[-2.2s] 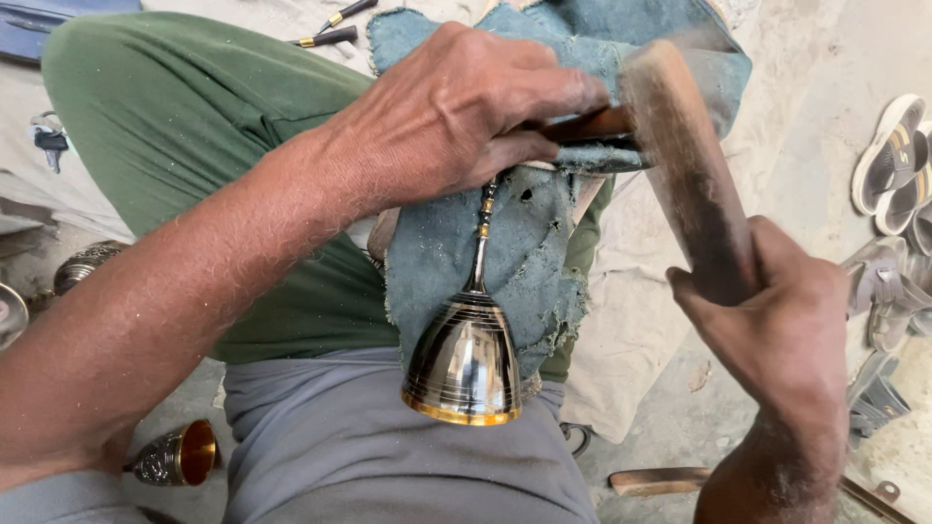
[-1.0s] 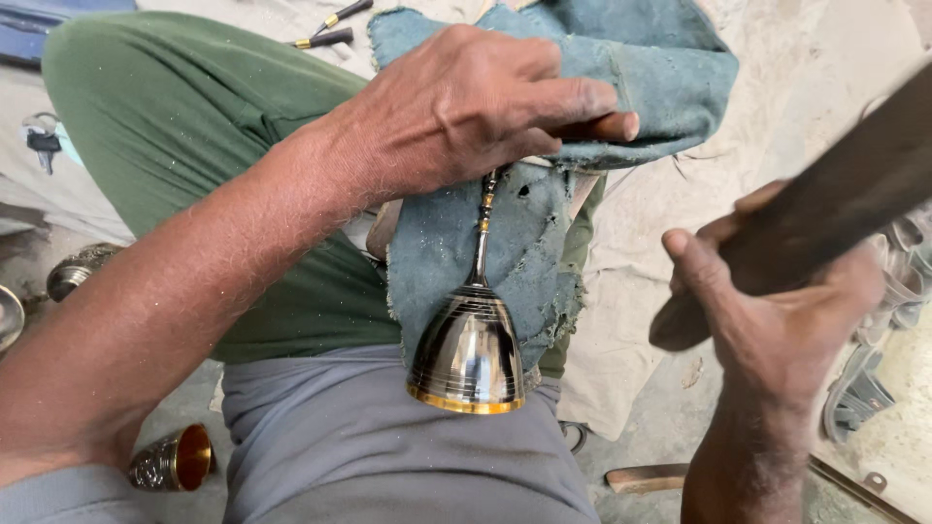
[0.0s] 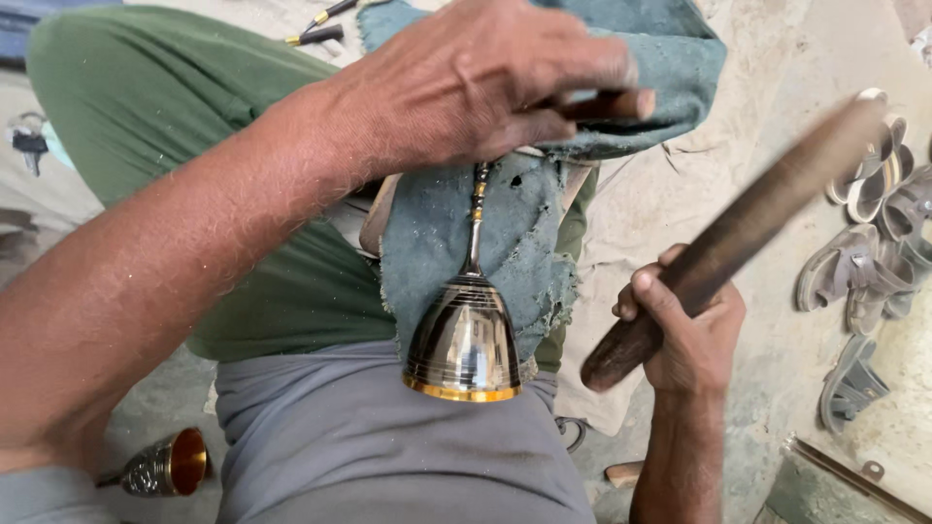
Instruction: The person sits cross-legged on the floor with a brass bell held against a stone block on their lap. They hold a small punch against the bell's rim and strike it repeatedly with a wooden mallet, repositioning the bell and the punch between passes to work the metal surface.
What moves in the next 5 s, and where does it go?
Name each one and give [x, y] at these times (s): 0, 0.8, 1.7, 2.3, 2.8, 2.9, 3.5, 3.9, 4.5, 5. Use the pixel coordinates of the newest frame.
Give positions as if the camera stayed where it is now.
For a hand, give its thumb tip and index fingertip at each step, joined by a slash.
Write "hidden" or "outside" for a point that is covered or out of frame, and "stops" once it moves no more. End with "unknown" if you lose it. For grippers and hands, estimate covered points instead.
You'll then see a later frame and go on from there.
wooden mallet stick: [732, 240] [726, 226] [737, 204] [722, 172] [827, 162] [710, 148] [810, 117] [884, 90] [835, 49] [794, 91]
small brown punch: [594, 108] [607, 144] [601, 123] [598, 109] [592, 99] [584, 104] [569, 87] [547, 84] [526, 73] [430, 156]
left hand: [574, 144]/[613, 90] [612, 148]/[615, 140] [624, 130]/[586, 110] [583, 117]/[593, 93] [555, 116]/[606, 79] [548, 120]/[597, 71] [538, 115]/[575, 58] [535, 118]/[564, 59] [531, 107]/[561, 38] [519, 190]/[485, 126]
right hand: [643, 281]/[665, 258] [638, 281]/[669, 257] [651, 258]/[684, 227] [667, 241]/[685, 227] [693, 225]/[734, 201] [709, 225]/[725, 207] [739, 198]/[757, 183] [744, 202]/[763, 177] [764, 182]/[768, 153] [673, 229]/[700, 201]

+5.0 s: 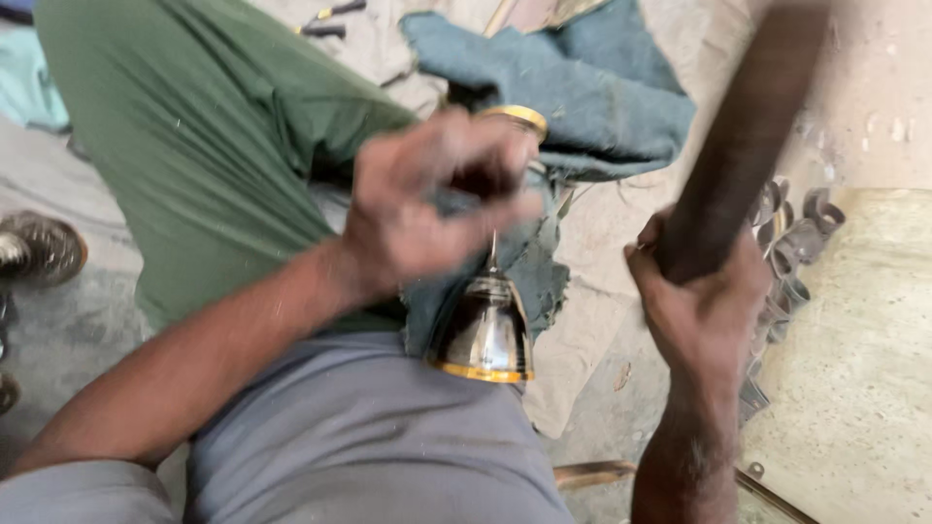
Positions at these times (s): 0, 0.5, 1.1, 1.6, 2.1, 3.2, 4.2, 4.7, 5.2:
wooden mallet stick: [740, 153] [631, 301] [705, 255] [772, 161] [770, 152] [671, 199] [729, 200] [747, 150] [672, 151]
small brown punch: [498, 167] [519, 124] [538, 84] [567, 113] [567, 111] [564, 127] [570, 126] [550, 110] [547, 109]
left hand: [563, 203]/[555, 151] [562, 475]/[589, 469] [536, 134]/[552, 60] [539, 144]/[578, 87] [541, 142]/[574, 81] [543, 149]/[578, 104] [546, 148]/[584, 99] [544, 130]/[559, 85] [539, 127]/[562, 81]
right hand: [643, 249]/[667, 228] [557, 371]/[548, 340] [605, 328]/[630, 303] [675, 205]/[716, 185] [677, 179]/[686, 194] [657, 286]/[714, 266] [659, 269]/[705, 263] [688, 231]/[724, 220] [690, 255]/[757, 218]

